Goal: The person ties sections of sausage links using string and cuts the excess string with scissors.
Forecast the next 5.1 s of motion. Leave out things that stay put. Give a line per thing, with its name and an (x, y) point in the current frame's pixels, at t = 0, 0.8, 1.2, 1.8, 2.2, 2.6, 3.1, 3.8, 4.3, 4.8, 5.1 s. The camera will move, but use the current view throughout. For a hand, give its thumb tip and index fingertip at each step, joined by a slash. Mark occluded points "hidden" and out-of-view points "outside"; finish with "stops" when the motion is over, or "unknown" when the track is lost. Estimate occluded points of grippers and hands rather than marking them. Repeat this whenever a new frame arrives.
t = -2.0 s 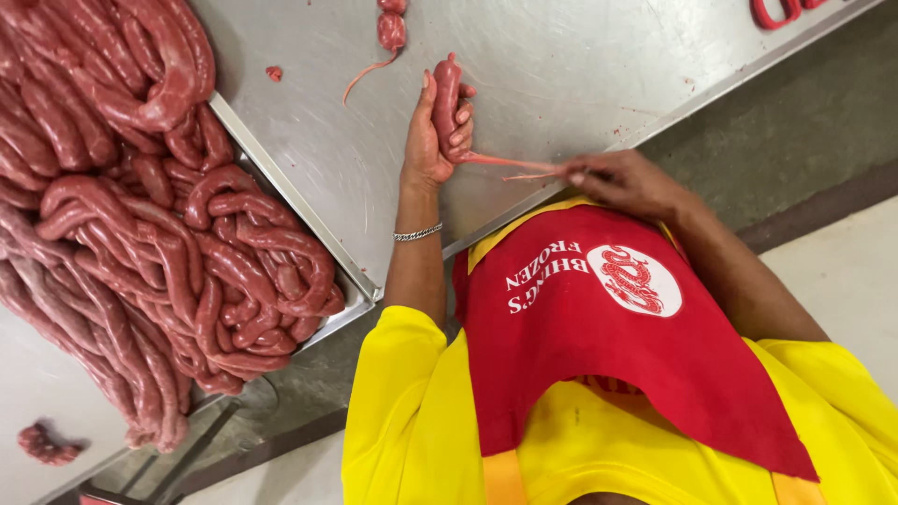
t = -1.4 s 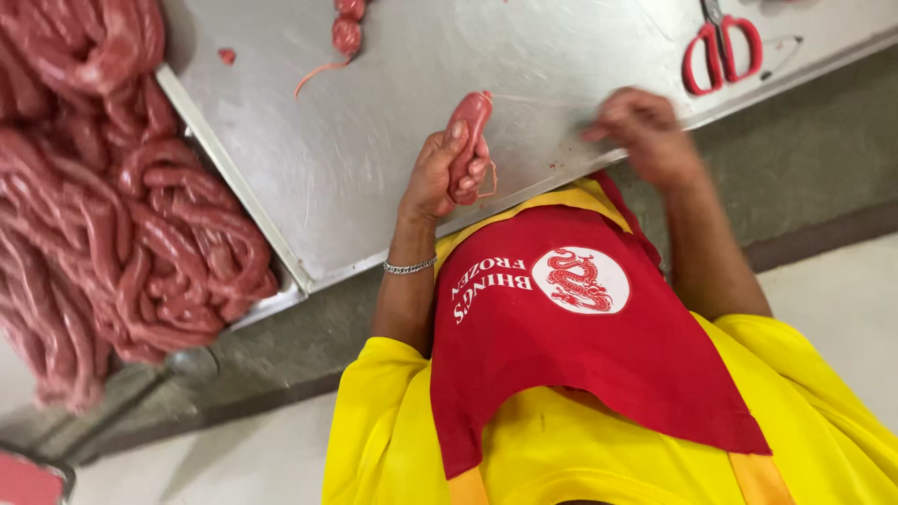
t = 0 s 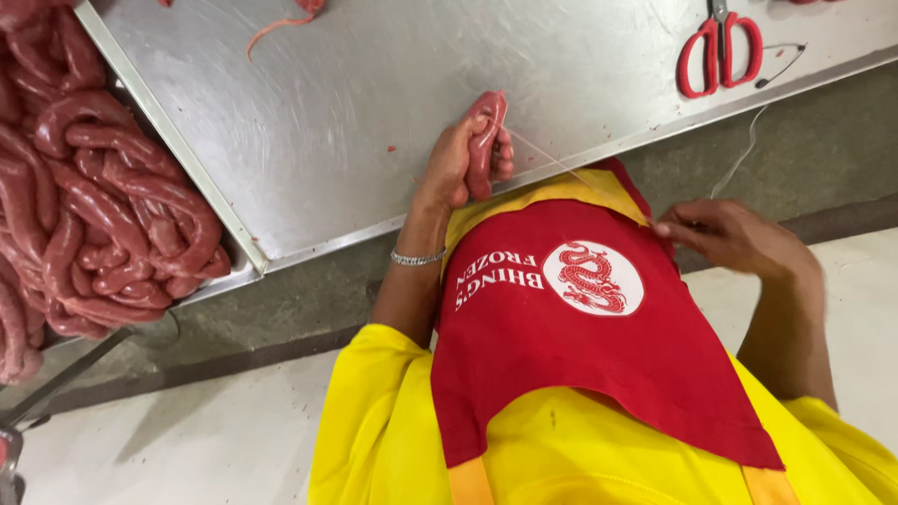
short red sausage piece: (484, 140) (495, 95) (493, 88) (483, 87) (490, 75) (472, 58) (585, 123) (464, 55) (472, 58) stops
thin white string: (568, 171) (553, 147) (543, 132) (610, 160) (617, 122) (510, 110) (644, 177) (567, 150) (549, 128) (536, 96) (568, 128)
left hand: (477, 119)/(498, 137) (501, 106)/(511, 118) (498, 94)/(508, 123) (469, 96)/(482, 108) (489, 111)/(502, 115) (468, 95)/(482, 129) (549, 126)/(543, 147) (470, 102)/(486, 112) (471, 104)/(483, 115) (468, 97)/(485, 117) (468, 103)/(478, 116)
right hand: (687, 229)/(683, 217) (554, 51)/outside (611, 165)/(593, 160) (705, 202)/(715, 217) (698, 60)/(692, 23) (539, 145)/(530, 78) (702, 153)/(705, 135) (652, 197)/(664, 195) (729, 118)/(745, 88) (744, 95)/(739, 103) (704, 189)/(703, 188)

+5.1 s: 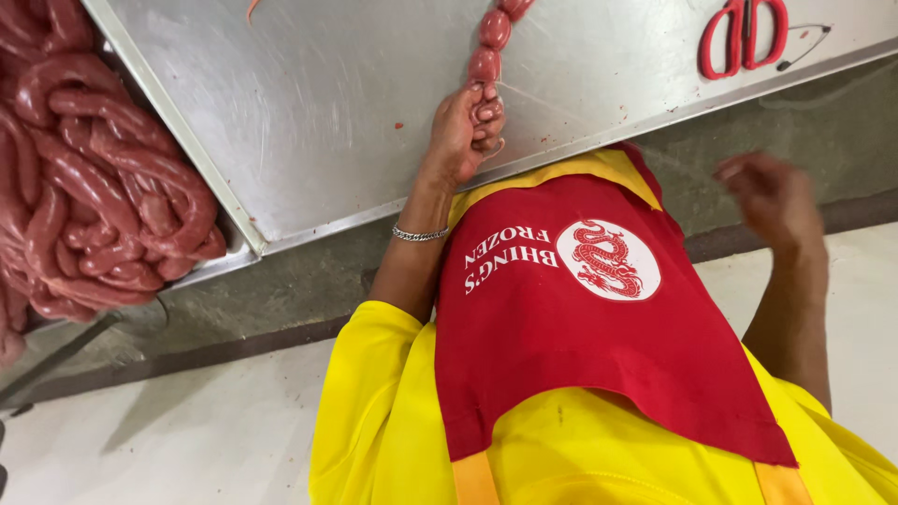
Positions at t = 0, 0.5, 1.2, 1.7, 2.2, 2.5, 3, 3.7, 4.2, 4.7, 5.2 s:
short red sausage piece: (494, 32) (491, 52) (483, 37) (484, 26) (486, 27) (472, 57) (482, 32) (487, 24) (485, 36) (505, 44) (480, 21)
thin white string: (575, 118) (629, 150) (514, 110) (583, 142) (574, 99) (613, 98) (710, 97) (535, 80) (565, 130) (621, 68) (623, 71)
left hand: (480, 84)/(489, 98) (458, 88)/(461, 100) (478, 97)/(476, 114) (472, 82)/(478, 93) (467, 83)/(474, 99) (472, 79)/(478, 95) (461, 86)/(469, 100) (462, 83)/(473, 99) (469, 88)/(476, 102) (472, 90)/(495, 100) (494, 90)/(498, 58)
right hand: (708, 186)/(706, 185) (742, 177)/(733, 184) (525, 147)/(484, 87) (722, 225)/(714, 223) (865, 71)/(844, 60) (512, 41)/outside (728, 137)/(757, 97) (611, 90)/(608, 88) (692, 192)/(683, 193) (782, 49)/(801, 46) (492, 63)/(489, 72)

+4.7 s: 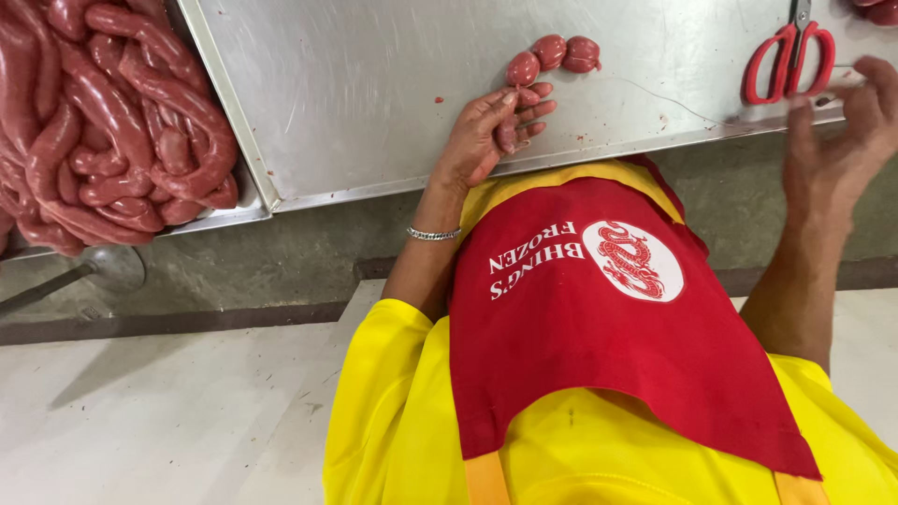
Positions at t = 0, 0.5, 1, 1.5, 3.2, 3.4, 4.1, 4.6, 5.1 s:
short red sausage piece: (549, 53) (526, 29) (505, 33) (498, 19) (493, 29) (488, 32) (461, 37) (459, 34) (444, 42)
thin white string: (652, 94) (655, 97) (653, 99) (574, 108) (591, 120) (592, 121) (567, 123) (498, 92) (545, 107)
red-handled scissors: (793, 49) (793, 49) (793, 49) (793, 49) (793, 49) (793, 49) (725, 62) (555, 122) (512, 142)
left hand: (509, 93)/(530, 105) (527, 98)/(535, 69) (511, 78)/(527, 73) (485, 71)/(495, 76) (476, 84)/(488, 96) (473, 87)/(482, 99) (458, 95)/(449, 98) (461, 91)/(448, 97) (436, 90)/(428, 98)
right hand: (806, 97)/(825, 96) (534, 70)/(526, 79) (530, 90)/(528, 114) (610, 130)/(601, 158) outside (709, 70)/(718, 64) (734, 113)/(745, 95) (561, 138)/(580, 122) (509, 165)/(533, 178)

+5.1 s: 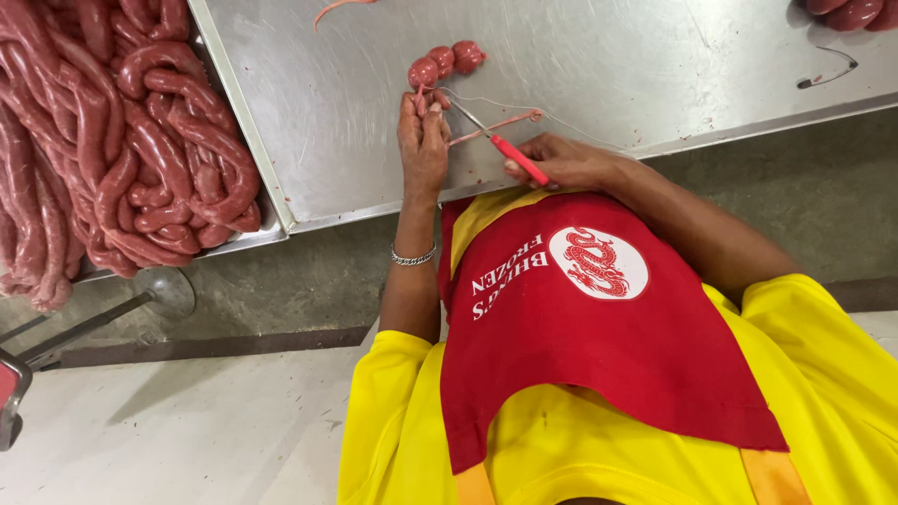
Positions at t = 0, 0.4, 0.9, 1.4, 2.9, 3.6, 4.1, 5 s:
short red sausage piece: (441, 62) (418, 88) (387, 66) (421, 58) (435, 92) (421, 53) outside outside
thin white string: (540, 114) (479, 114) (460, 105) (508, 162) (493, 155) (492, 89) (491, 39) (528, 112)
red-handled scissors: (505, 147) (519, 137) (505, 131) (499, 109) (511, 118) (507, 111) (608, 72) (621, 19)
left hand: (437, 106)/(429, 113) (415, 114)/(404, 122) (401, 96)/(389, 110) (423, 107)/(401, 117) (448, 116)/(427, 117) (455, 53)/(441, 70) outside (479, 132)/(484, 134)
right hand: (506, 170)/(533, 182) (523, 162)/(544, 159) (513, 160)/(544, 148) (508, 127)/(535, 135) (531, 129)/(540, 141) (496, 145)/(479, 107) (590, 108)/(590, 112) (628, 51)/(643, 52)

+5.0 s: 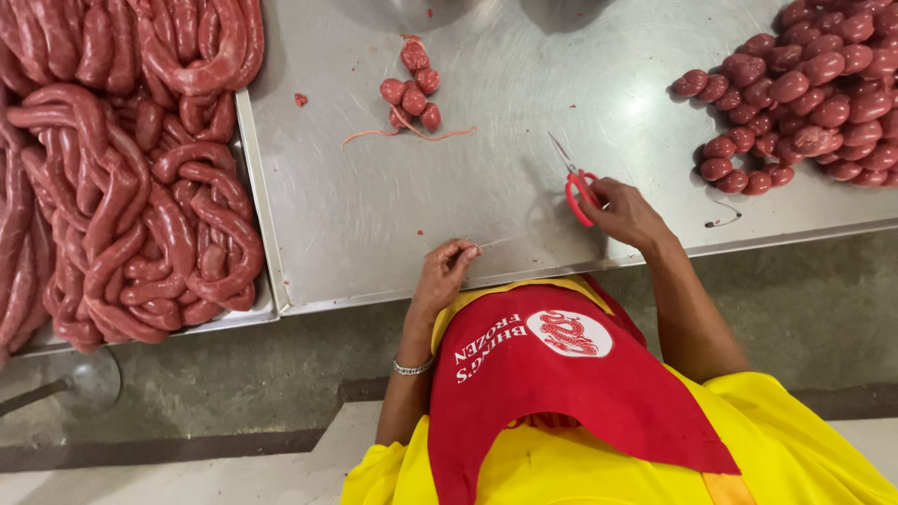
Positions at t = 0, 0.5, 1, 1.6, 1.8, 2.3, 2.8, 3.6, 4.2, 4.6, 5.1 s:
thin white string: (512, 238) (500, 238) (487, 238) (480, 237) (478, 237) (472, 236) (457, 236) (532, 208) stops
long red sausage rope: hidden hidden hidden hidden hidden hidden hidden hidden (137, 232) (233, 179) (190, 285)
left hand: (474, 250)/(477, 253) (501, 257)/(500, 252) (453, 242)/(459, 245) (445, 235)/(453, 232) (447, 242)/(458, 237) (454, 248)/(462, 244) (425, 255)/(429, 253) (224, 234)/(189, 225) (120, 197)/(134, 213) (239, 166)/(240, 169) (237, 320)/(237, 321)
right hand: (580, 204)/(589, 207) (513, 238)/(503, 225) (523, 235)/(519, 248) (463, 251)/(442, 232) (463, 252)/(460, 245) (496, 223)/(478, 207) (479, 219)/(481, 169) (517, 240)/(535, 192) (519, 239)/(538, 191) (517, 242)/(538, 197) (519, 238)/(542, 191)

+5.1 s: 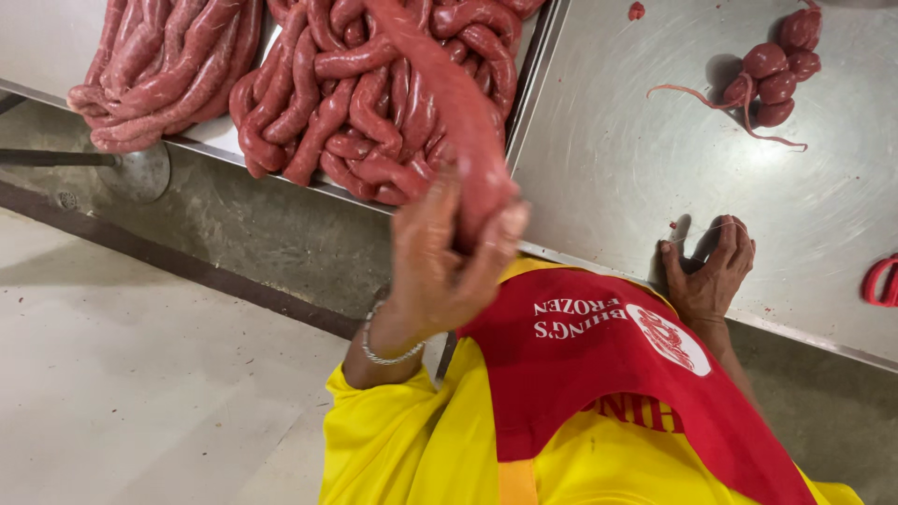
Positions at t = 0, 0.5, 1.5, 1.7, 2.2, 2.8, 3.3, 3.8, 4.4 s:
long red sausage rope: (470, 133) (685, 153) (605, 130) (620, 121) (604, 125) (593, 124) (590, 147) (610, 163) (607, 154)
left hand: (512, 209)/(504, 207) (802, 346)/(762, 302) (725, 173)/(720, 103) (521, 121)/(513, 64) (418, 112)/(420, 83) (446, 62)/(442, 38) (736, 176)/(761, 129) (438, 74)/(381, 48) (392, 55)/(317, 57)
right hand: (664, 246)/(727, 218) (664, 247)/(730, 221) (666, 250)/(739, 229) (661, 252)/(739, 229) (658, 250)/(734, 225) (653, 249)/(724, 226) (656, 244)/(739, 231) (657, 249)/(740, 233) (659, 243)/(741, 225)

